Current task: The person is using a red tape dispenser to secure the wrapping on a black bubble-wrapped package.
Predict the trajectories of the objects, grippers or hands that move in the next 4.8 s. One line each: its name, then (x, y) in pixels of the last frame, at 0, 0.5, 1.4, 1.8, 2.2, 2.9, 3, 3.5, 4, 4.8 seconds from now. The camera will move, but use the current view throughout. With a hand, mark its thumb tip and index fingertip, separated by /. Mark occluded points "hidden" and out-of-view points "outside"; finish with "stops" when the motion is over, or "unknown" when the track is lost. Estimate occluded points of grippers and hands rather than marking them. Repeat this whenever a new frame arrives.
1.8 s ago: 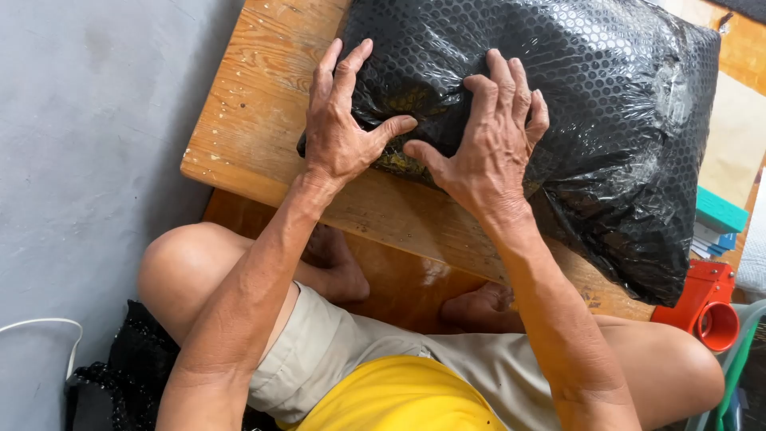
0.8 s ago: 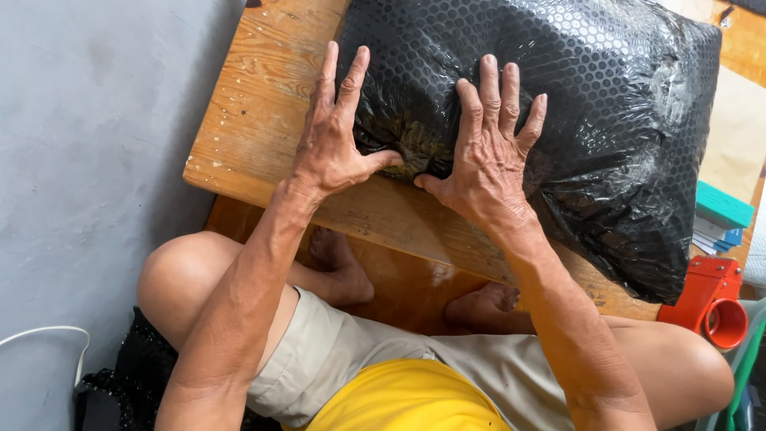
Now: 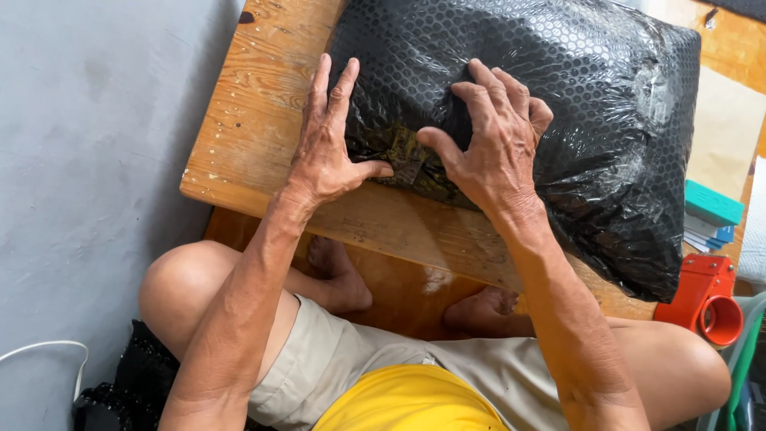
red tape dispenser: (703, 300) (703, 300) (703, 300) (703, 300) (692, 310) (519, 369) (500, 359) (484, 351) (479, 356) (489, 363)
black bubble-wrapped package: (521, 117) (523, 116) (526, 109) (549, 147) stops
left hand: (388, 178)/(354, 65) (390, 177)/(355, 68) (385, 137)/(337, 48) (482, 202)/(493, 128) (485, 233)/(495, 149) (484, 287)/(514, 301) (477, 281)/(507, 298) (455, 271)/(458, 272) (469, 293)/(485, 307) (494, 323)/(493, 300)
right hand: (414, 134)/(455, 90) (411, 153)/(452, 91) (590, 169)/(646, 126) (616, 201)/(666, 171) (661, 298)/(700, 322) (512, 388)/(516, 359) (493, 377)/(494, 354) (479, 371)/(478, 349) (480, 382)/(478, 342) (529, 381)/(494, 370)

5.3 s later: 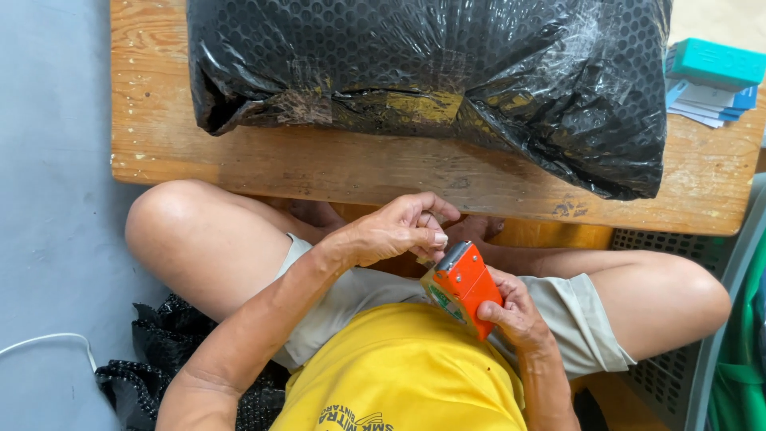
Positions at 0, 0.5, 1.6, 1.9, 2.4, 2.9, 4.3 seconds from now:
red tape dispenser: (463, 287) (442, 284) (427, 278) (423, 278) (417, 261) (415, 262) (723, 187)
piece of clear tape: hidden hidden (399, 223) (391, 216) (401, 229) (400, 227) (520, 210)
left hand: (442, 240)/(454, 216) (411, 243)/(417, 221) (392, 207)/(388, 213) (386, 202)/(383, 204) (402, 243)/(405, 259) (403, 256)/(411, 249) (440, 192)/(494, 200)
right hand: (483, 311)/(467, 288) (446, 307)/(442, 285) (425, 298)/(426, 292) (421, 293)/(423, 289) (420, 278)/(432, 280) (413, 289)/(424, 279) (575, 230)/(559, 207)

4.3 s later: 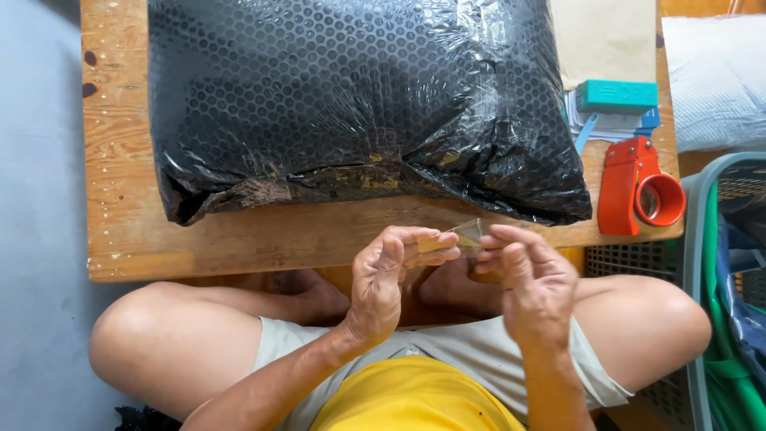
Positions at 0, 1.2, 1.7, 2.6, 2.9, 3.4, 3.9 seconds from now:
black bubble-wrapped package: (359, 86) (350, 88) (345, 93) (354, 98) (355, 94) (357, 99) (352, 101)
piece of clear tape: (466, 237) (336, 200) (318, 181) (321, 188) (321, 186) (331, 183) (327, 173)
left hand: (385, 235)/(436, 234) (313, 168)/(312, 148) (305, 163)/(300, 138) (319, 170)/(283, 128) (314, 177)/(283, 131) (332, 149)/(286, 110) (299, 128)/(286, 111)
right hand: (513, 246)/(498, 228) (355, 195)/(357, 180) (326, 176)/(334, 162) (330, 171)/(360, 85) (347, 172)/(359, 81) (331, 161)/(374, 70) (322, 144)/(372, 79)

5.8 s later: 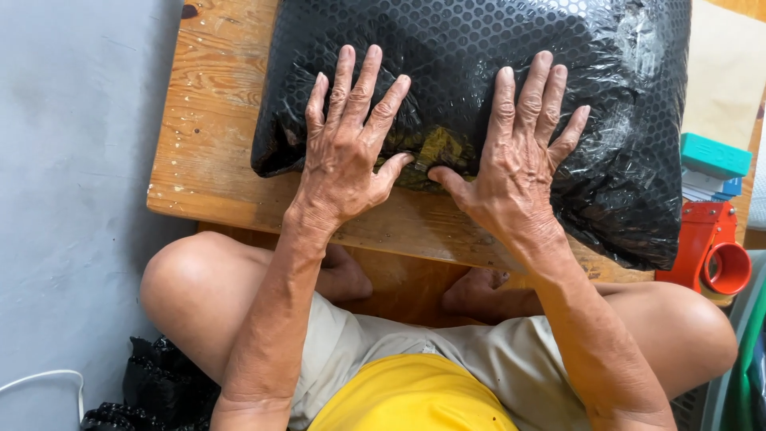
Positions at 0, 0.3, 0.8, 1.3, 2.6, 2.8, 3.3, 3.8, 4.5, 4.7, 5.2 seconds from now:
red tape dispenser: (707, 249) (707, 249) (707, 249) (707, 249) (707, 249) (707, 249) (685, 259) (586, 364) (493, 343) (486, 344) (476, 345)
black bubble-wrapped package: (476, 90) (474, 89) (486, 88) (499, 95) (493, 96) (487, 92) (487, 93) (520, 112) stops
left hand: (407, 158)/(408, 80) (419, 168)/(404, 77) (451, 160)/(426, 68) (554, 231)/(557, 210) (572, 202)/(638, 215) (561, 197)/(605, 190) (546, 192)/(598, 197) (568, 298)/(564, 284) (503, 301)/(493, 268) (493, 296)/(492, 285) (480, 274)/(477, 255)
right hand: (433, 172)/(505, 73) (468, 185)/(500, 82) (751, 238)/outside (620, 257)/(658, 252) (575, 215)/(663, 178) (562, 212)/(636, 177) (654, 241)/(685, 274) (597, 379)/(581, 361) (490, 353)/(483, 337) (480, 353)/(474, 339) (472, 349)/(474, 352)

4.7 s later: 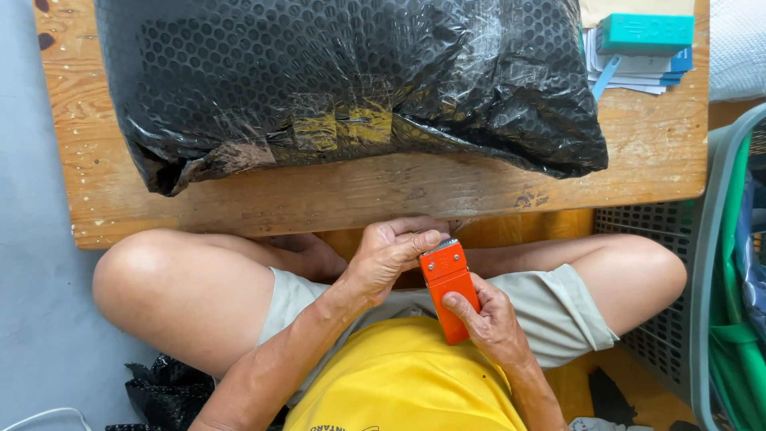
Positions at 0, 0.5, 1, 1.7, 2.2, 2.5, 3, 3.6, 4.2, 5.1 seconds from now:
red tape dispenser: (450, 290) (440, 293) (445, 297) (468, 315) (621, 252) (672, 154) (681, 161) stops
black bubble-wrapped package: (345, 54) (345, 54) (345, 54) (345, 54) (345, 54) (345, 54) (345, 54) (345, 54) (345, 54) (334, 39)
piece of clear tape: hidden (427, 235) (433, 239) (462, 247) (492, 255) (497, 233) (491, 217) (470, 222) (512, 246) (467, 156)
left hand: (432, 243)/(440, 230) (419, 223)/(420, 204) (421, 230)/(415, 201) (475, 305)/(492, 287) (498, 284)/(488, 215) (446, 212)/(479, 184) (427, 194)/(481, 172) (441, 228)/(455, 174) (493, 270)/(447, 179) (456, 132)/(457, 111)
right hand: (447, 300)/(442, 288) (438, 299)/(444, 301) (442, 301)/(439, 301) (458, 305)/(453, 312) (593, 254)/(630, 254) (634, 153)/(666, 163) (527, 247)/(522, 217) (489, 242)/(496, 232) (550, 268)/(571, 272) (481, 155)/(485, 145)

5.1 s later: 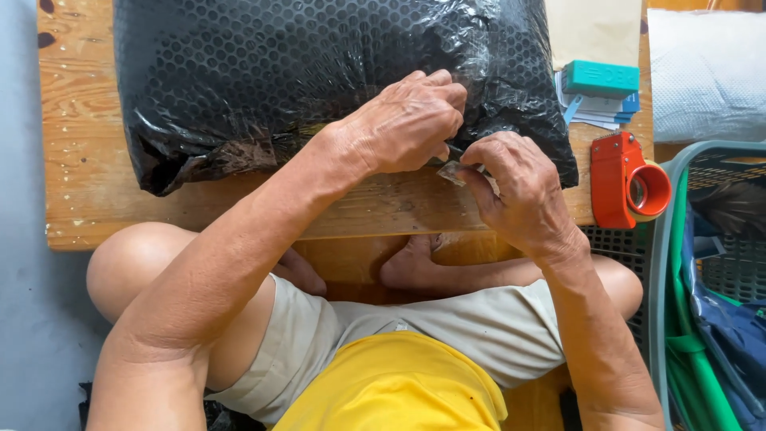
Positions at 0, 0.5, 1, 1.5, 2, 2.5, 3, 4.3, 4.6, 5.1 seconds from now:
piece of clear tape: (452, 172) (433, 164) (491, 176) (455, 182) (523, 192) (478, 176) (478, 167) (477, 162) (484, 161) (476, 158)
left hand: (441, 154)/(442, 136) (419, 128)/(416, 135) (454, 80)/(431, 94) (415, 141)/(428, 123) (475, 166)/(465, 168) (476, 145)/(494, 122) (476, 150)/(491, 125) (465, 153)/(504, 108) (466, 159)/(482, 132) (470, 140)/(469, 126)
right hand: (464, 172)/(469, 163) (446, 162)/(447, 157) (509, 178)/(513, 171) (470, 182)/(468, 174) (537, 196)/(546, 189) (487, 172)/(490, 168) (476, 156)/(483, 153) (475, 166)/(519, 147) (484, 156)/(500, 161) (481, 142)/(541, 139)

